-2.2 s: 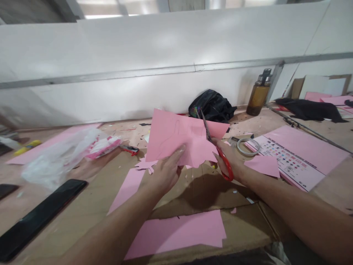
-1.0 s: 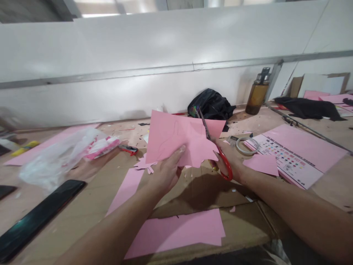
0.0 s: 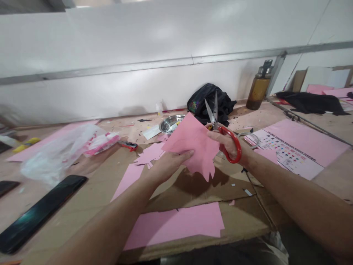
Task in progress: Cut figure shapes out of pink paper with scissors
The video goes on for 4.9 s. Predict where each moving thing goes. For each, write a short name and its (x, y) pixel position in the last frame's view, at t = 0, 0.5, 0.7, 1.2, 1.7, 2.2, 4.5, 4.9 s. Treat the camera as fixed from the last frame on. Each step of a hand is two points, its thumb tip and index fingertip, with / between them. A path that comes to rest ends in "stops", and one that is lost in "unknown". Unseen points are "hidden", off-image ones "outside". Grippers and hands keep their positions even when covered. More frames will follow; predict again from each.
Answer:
red-handled scissors: (222, 131) (221, 138) (225, 137) (220, 138) (212, 143) (212, 147) (209, 151) (209, 150)
pink paper sheet with drawn outlines: (194, 144) (196, 135) (201, 132) (195, 129) (171, 133) (164, 116) (172, 132) (172, 132)
left hand: (190, 153)/(187, 153) (180, 136)/(177, 140) (180, 133)/(180, 142) (187, 142)/(181, 144) (167, 130)/(166, 129) (157, 124)/(157, 118) (171, 131)/(166, 130) (172, 130)/(165, 133)
right hand: (208, 133)/(209, 136) (207, 139)/(210, 141) (209, 138)/(212, 141) (206, 139)/(207, 133) (198, 143)/(200, 141) (197, 149)/(202, 153) (194, 156)/(201, 161) (194, 156)/(201, 160)

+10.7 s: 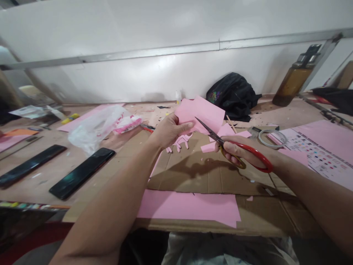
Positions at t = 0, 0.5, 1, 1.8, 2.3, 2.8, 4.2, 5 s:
left hand: (195, 125)/(195, 120) (196, 125)/(195, 120) (195, 126)/(194, 120) (194, 118)/(194, 117) (195, 118)/(193, 123) (197, 119)/(195, 121) (198, 117)/(195, 125) (200, 117)/(195, 128)

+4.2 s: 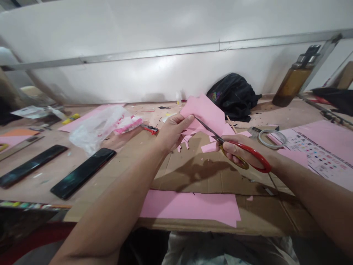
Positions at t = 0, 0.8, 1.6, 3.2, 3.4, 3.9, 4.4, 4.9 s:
pink paper sheet with drawn outlines: (201, 116) (204, 115) (206, 112) hidden (204, 122) (201, 114) (200, 118) (201, 121)
right hand: (217, 145)/(224, 155) (217, 144)/(227, 156) (218, 143)/(222, 155) (215, 155)/(219, 157) (216, 149)/(219, 153) (225, 140)/(228, 155) (228, 139)/(228, 156) (226, 143)/(228, 158)

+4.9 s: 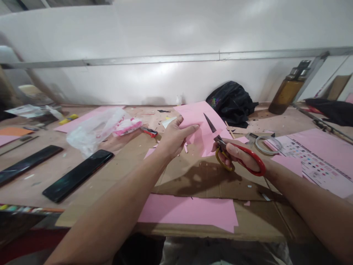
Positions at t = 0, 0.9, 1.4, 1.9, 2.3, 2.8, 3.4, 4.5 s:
pink paper sheet with drawn outlines: (201, 126) (199, 118) (198, 116) (198, 119) (197, 119) (197, 120) (197, 123) (199, 121)
left hand: (201, 127)/(190, 118) (204, 127)/(190, 126) (205, 127)/(191, 127) (203, 128)/(190, 126) (203, 128)/(189, 126) (203, 128)/(189, 126) (200, 122)/(197, 121) (203, 126)/(202, 128)
right hand: (225, 148)/(226, 163) (226, 143)/(228, 159) (226, 141)/(228, 157) (227, 141)/(227, 159) (223, 142)/(230, 159) (222, 142)/(232, 158) (220, 146)/(231, 160) (222, 143)/(233, 161)

